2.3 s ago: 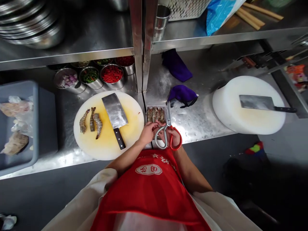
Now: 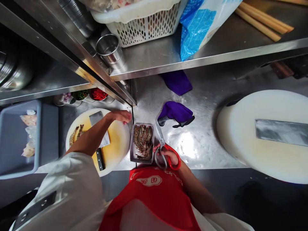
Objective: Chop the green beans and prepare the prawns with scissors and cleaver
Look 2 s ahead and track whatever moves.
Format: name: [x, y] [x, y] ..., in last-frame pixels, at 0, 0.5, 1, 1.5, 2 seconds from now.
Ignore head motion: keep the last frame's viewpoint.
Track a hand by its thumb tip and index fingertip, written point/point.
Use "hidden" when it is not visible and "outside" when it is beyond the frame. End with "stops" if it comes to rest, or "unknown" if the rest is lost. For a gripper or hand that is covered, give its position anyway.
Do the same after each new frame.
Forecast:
red-handled scissors: [163, 145] [160, 146] [160, 145] [164, 148] [164, 155]
left hand: [129, 124]/[129, 122] [124, 116]/[125, 114] [128, 118]/[127, 115] [141, 138]/[140, 135] [140, 145]/[137, 145]
right hand: [161, 153]/[158, 148] [159, 153]/[155, 148] [159, 152]/[156, 147] [162, 155]/[158, 149] [165, 167]/[161, 159]

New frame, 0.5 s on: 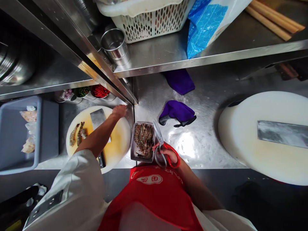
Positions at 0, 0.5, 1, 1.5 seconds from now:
red-handled scissors: [162, 144] [162, 144] [165, 147] [165, 154]
left hand: [125, 114]/[126, 112] [129, 116]/[128, 113] [142, 137]/[141, 134] [141, 143]/[138, 143]
right hand: [160, 151]/[156, 146] [160, 150]/[157, 146] [163, 153]/[159, 147] [166, 165]/[162, 158]

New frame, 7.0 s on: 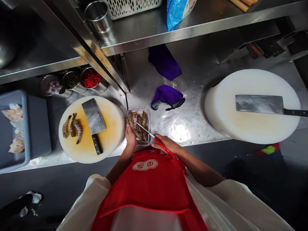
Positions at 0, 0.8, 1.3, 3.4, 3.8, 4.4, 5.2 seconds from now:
red-handled scissors: [155, 137] [148, 138] [148, 138] [153, 137] [152, 137] [149, 138] [153, 137]
raw striped prawn: [130, 122] [131, 125] [130, 125] [131, 126] [131, 126] [131, 125] [134, 138]
left hand: [127, 125]/[132, 122] [132, 126]/[135, 129] [131, 125]/[134, 128] [135, 128]/[132, 130] unknown
right hand: [152, 145]/[156, 143] [145, 143]/[148, 141] [144, 144]/[148, 143] [154, 145]/[153, 143] [153, 145]/[152, 143] [152, 142]/[150, 137] [151, 144]/[153, 142]

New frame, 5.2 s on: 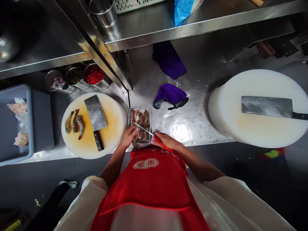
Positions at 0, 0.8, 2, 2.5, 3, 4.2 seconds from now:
red-handled scissors: [154, 136] [155, 138] hidden hidden [159, 137] [161, 136]
raw striped prawn: [135, 136] [134, 140] [133, 143] [109, 135] [78, 119] [86, 123]
left hand: [139, 128]/[136, 131] [141, 132]/[139, 134] [141, 138]/[138, 139] [110, 128]/[111, 126] [88, 117]/[83, 115] [136, 131]/[135, 129]

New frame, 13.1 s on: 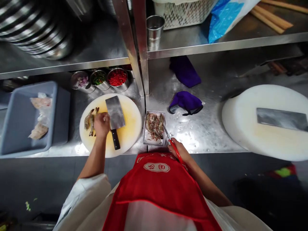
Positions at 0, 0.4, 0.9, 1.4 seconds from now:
left hand: [110, 117]/[110, 114] [157, 126]/[157, 125] [157, 128]/[154, 126] [155, 132]/[154, 127]

